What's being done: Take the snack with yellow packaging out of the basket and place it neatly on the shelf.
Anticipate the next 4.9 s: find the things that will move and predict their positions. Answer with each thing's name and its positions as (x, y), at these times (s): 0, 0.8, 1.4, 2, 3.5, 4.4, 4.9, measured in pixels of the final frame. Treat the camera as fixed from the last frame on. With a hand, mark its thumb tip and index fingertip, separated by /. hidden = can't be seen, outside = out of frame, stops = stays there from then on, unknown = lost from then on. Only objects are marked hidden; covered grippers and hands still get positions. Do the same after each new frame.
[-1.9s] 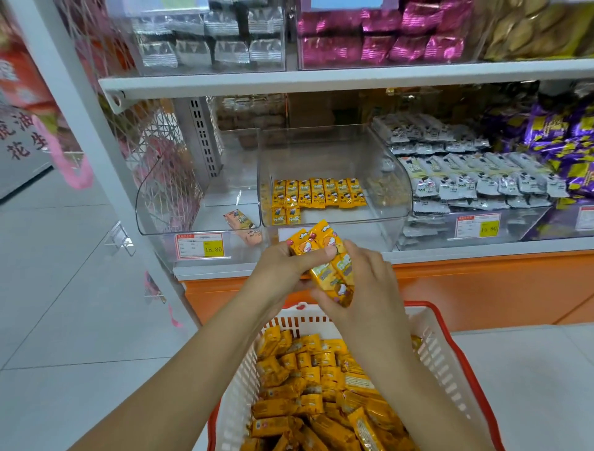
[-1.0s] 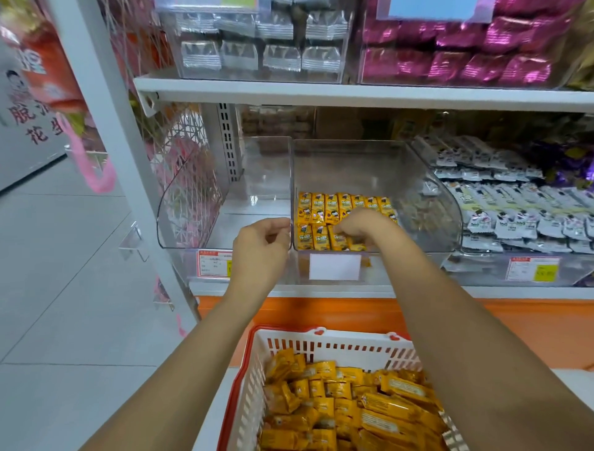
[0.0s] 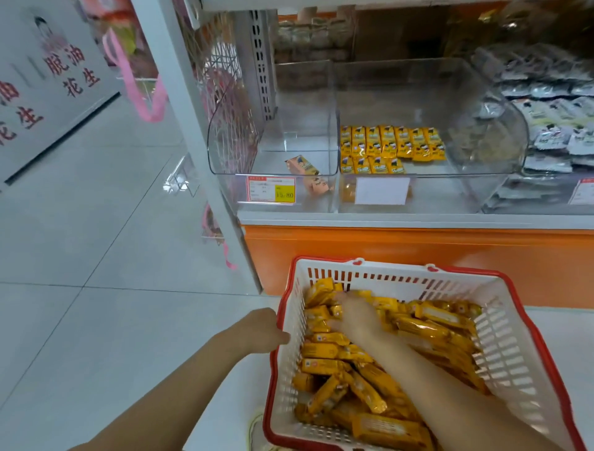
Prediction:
pair of yellow snack packets: hidden (328, 316) (379, 281) (403, 260) (433, 175) (427, 175) (424, 174)
left hand: (288, 333)/(272, 339) (276, 323)/(272, 329) (373, 285)/(362, 258) (410, 261)/(402, 255) (351, 179)/(351, 151) (333, 237)/(327, 253) (272, 338)/(268, 349)
right hand: (328, 319)/(332, 297) (328, 330)/(324, 302) (409, 303)/(374, 275) (431, 276)/(406, 265) (418, 172)/(435, 168) (410, 169)/(430, 189) (336, 332)/(353, 311)

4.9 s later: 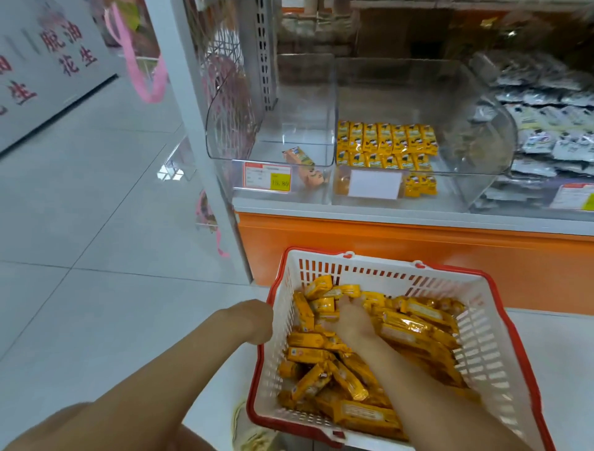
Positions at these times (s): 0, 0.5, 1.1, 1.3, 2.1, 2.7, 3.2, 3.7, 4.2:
pair of yellow snack packets: hidden hidden (346, 311) (365, 277) (420, 204) (429, 129) (437, 164) (434, 163) hidden
left hand: (260, 324)/(256, 334) (267, 312)/(260, 321) (309, 317)/(298, 303) (360, 289)/(362, 271) (428, 203)/(423, 203) (361, 146)/(348, 125) (334, 150)/(341, 130) (340, 149)/(341, 128) (342, 147)/(344, 126)
right hand: (323, 323)/(341, 303) (313, 326)/(329, 311) (355, 304)/(356, 305) (386, 277)/(355, 282) (400, 254)/(433, 172) (422, 138)/(441, 144) (430, 161)/(443, 162) (438, 151)/(435, 163) (376, 120)/(387, 135)

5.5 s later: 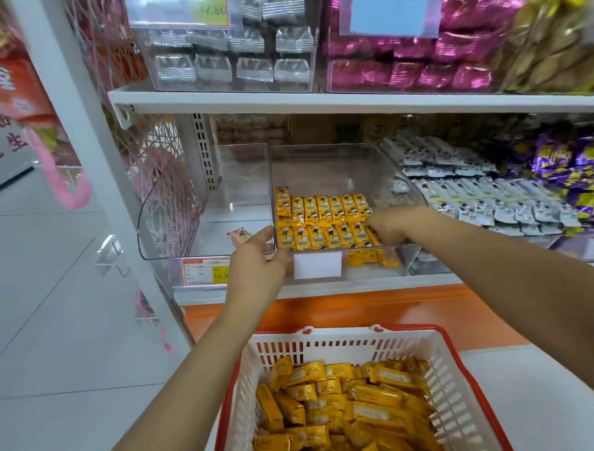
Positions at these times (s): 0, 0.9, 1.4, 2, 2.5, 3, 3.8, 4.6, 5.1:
pair of yellow snack packets: hidden hidden hidden (285, 421) (311, 371) (334, 352) (346, 291) (303, 203) (302, 202)
left hand: (283, 240)/(276, 220) (249, 368)/(241, 382) (236, 424)/(214, 442) (239, 420)/(217, 440) (305, 370)/(313, 358) (320, 333)/(324, 340) (354, 287)/(356, 284) (264, 239)/(274, 219) (273, 251)/(278, 224)
right hand: (387, 259)/(376, 235) (315, 359)/(324, 352) outside/(281, 421) (286, 449)/(291, 398) (322, 395)/(297, 382) (342, 354)/(327, 346) (337, 333)/(363, 279) (297, 205)/(315, 194) (307, 210)/(308, 211)

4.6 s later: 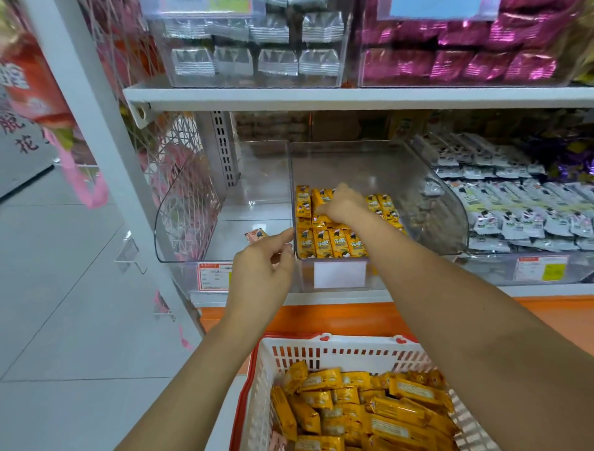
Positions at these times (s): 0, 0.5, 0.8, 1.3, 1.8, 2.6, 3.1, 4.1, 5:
pair of yellow snack packets: hidden hidden hidden hidden hidden (315, 436) (317, 437) (364, 318) (354, 201)
left hand: (284, 245)/(294, 224) (293, 259)/(299, 230) unknown
right hand: (318, 206)/(338, 194) (329, 212)/(330, 213) unknown

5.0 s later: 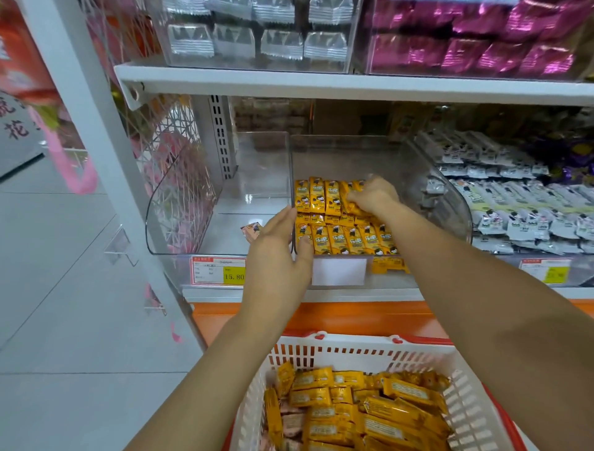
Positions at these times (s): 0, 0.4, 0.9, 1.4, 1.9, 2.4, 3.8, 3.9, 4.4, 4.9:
pair of yellow snack packets: hidden hidden hidden hidden (298, 394) (323, 416) (388, 244) (395, 204) (375, 185) (375, 195)
left hand: (308, 231)/(299, 204) (309, 235)/(300, 203) (304, 327)/(297, 340) (238, 430)/(228, 416) (246, 421)/(222, 430) (295, 403)/(281, 359) (366, 243)/(356, 230) (325, 221)/(312, 202) (293, 237)/(296, 199) (290, 236)/(297, 200)
right hand: (348, 192)/(366, 189) (358, 196)/(356, 185) (341, 304)/(360, 321) (318, 409)/(311, 370) (321, 394)/(308, 368) (321, 404)/(307, 402) (383, 282)/(391, 221) (388, 231)/(399, 184) (375, 188)/(384, 177) (382, 183)/(378, 194)

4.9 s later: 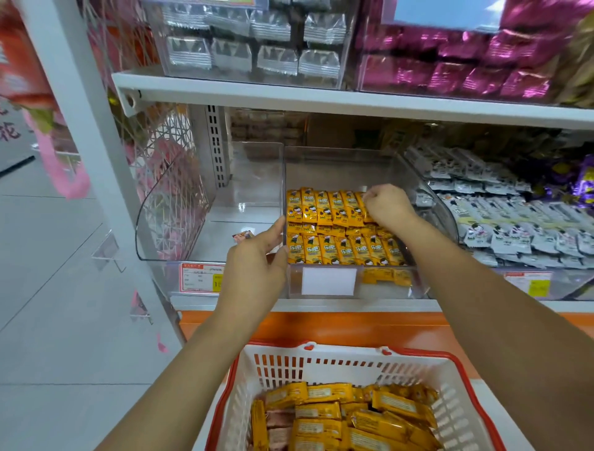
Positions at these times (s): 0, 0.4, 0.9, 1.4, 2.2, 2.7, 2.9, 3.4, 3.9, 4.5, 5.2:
pair of yellow snack packets: hidden hidden (368, 434) (346, 411) (323, 399) (327, 386) (339, 366) (368, 247) (300, 241) stops
left hand: (281, 244)/(288, 208) (289, 280)/(292, 298) outside/(217, 443) (260, 437)/(252, 385) (317, 378)/(309, 371) (335, 355)/(324, 348) (345, 337)/(337, 343) (312, 246)/(302, 247) (280, 256)/(294, 243) (282, 255)/(292, 243) (228, 446)/(211, 444)
right hand: (372, 195)/(368, 205) (362, 253)/(389, 287) outside/(374, 403) (339, 421)/(336, 404) (334, 409)/(316, 397) (353, 387)/(333, 366) (351, 401)/(350, 331) (360, 279)/(382, 227) (296, 254)/(317, 251) (325, 220)/(337, 238) outside/(313, 414)

